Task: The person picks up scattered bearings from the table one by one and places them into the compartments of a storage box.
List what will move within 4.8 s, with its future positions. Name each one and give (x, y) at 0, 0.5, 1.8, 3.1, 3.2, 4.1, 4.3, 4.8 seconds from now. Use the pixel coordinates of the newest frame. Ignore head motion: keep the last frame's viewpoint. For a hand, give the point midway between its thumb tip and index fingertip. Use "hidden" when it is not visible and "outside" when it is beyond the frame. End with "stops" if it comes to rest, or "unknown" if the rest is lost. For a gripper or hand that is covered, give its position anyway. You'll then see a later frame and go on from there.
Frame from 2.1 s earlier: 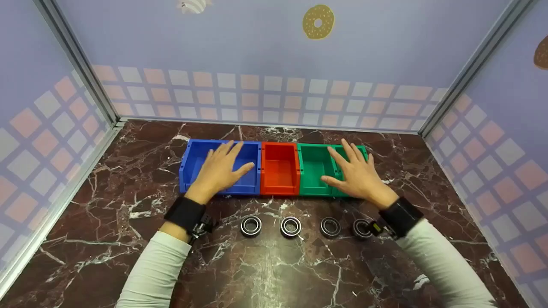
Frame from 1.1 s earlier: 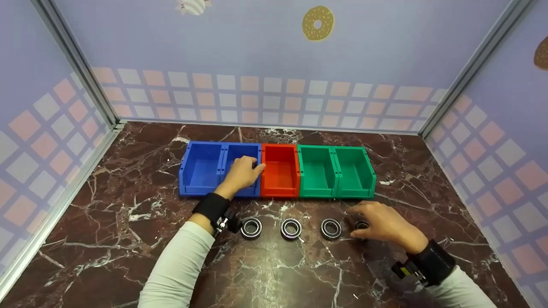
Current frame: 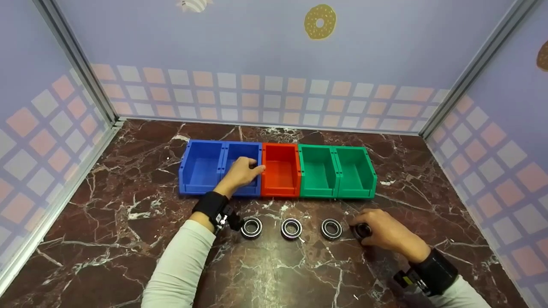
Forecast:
black and silver ball bearing: (363, 230) (363, 231) (363, 226) (363, 200) (363, 198) (360, 176) (360, 171) (358, 165)
right hand: (353, 230) (353, 230) (353, 226) (353, 200) (353, 197) (350, 175) (349, 172) (348, 165)

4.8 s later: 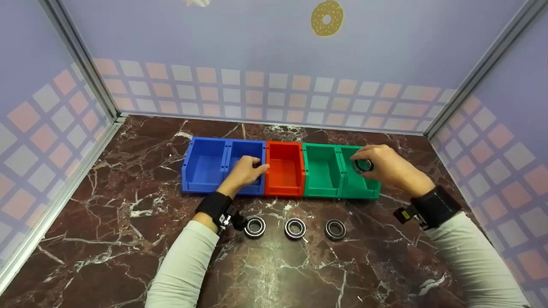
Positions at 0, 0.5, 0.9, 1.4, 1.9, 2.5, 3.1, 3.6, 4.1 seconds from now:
black and silver ball bearing: (364, 164) (363, 161) (361, 161) (358, 162) (354, 165) (353, 166) (353, 169) stops

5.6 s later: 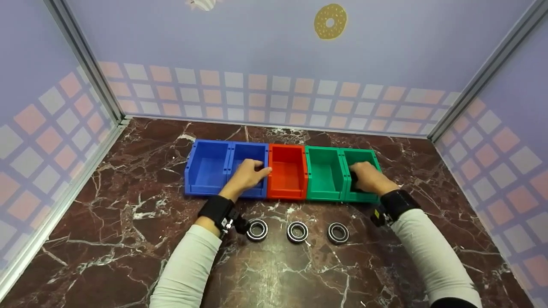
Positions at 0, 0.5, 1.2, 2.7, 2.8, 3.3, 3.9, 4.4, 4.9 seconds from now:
right hand: (348, 177) (348, 174) (354, 171) (323, 233) (324, 234) (326, 239) (328, 237) stops

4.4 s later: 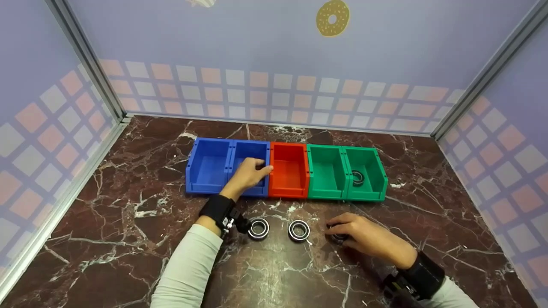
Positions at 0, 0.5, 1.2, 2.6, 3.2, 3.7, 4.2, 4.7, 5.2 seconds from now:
black and silver ball bearing: (340, 235) (340, 235) (339, 235) (340, 220) (338, 212) (336, 202) (337, 189) (335, 178) (332, 171)
right hand: (330, 234) (330, 234) (330, 233) (332, 218) (330, 212) (328, 203) (328, 191) (328, 180) (324, 172)

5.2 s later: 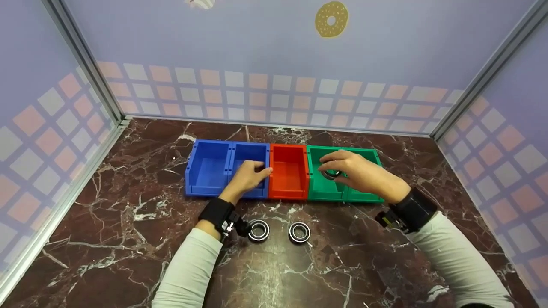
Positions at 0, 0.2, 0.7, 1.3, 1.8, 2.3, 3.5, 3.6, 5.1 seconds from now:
black and silver ball bearing: (332, 172) (331, 169) (328, 166) (327, 165) (326, 166) (324, 168) (322, 172) (322, 172) (320, 178)

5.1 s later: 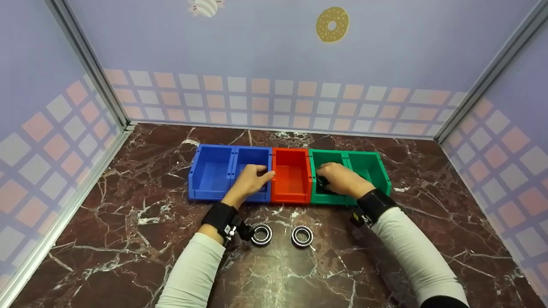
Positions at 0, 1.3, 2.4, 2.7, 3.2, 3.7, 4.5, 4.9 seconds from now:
right hand: (320, 181) (322, 181) (317, 185) (308, 199) (298, 227) (297, 241) stops

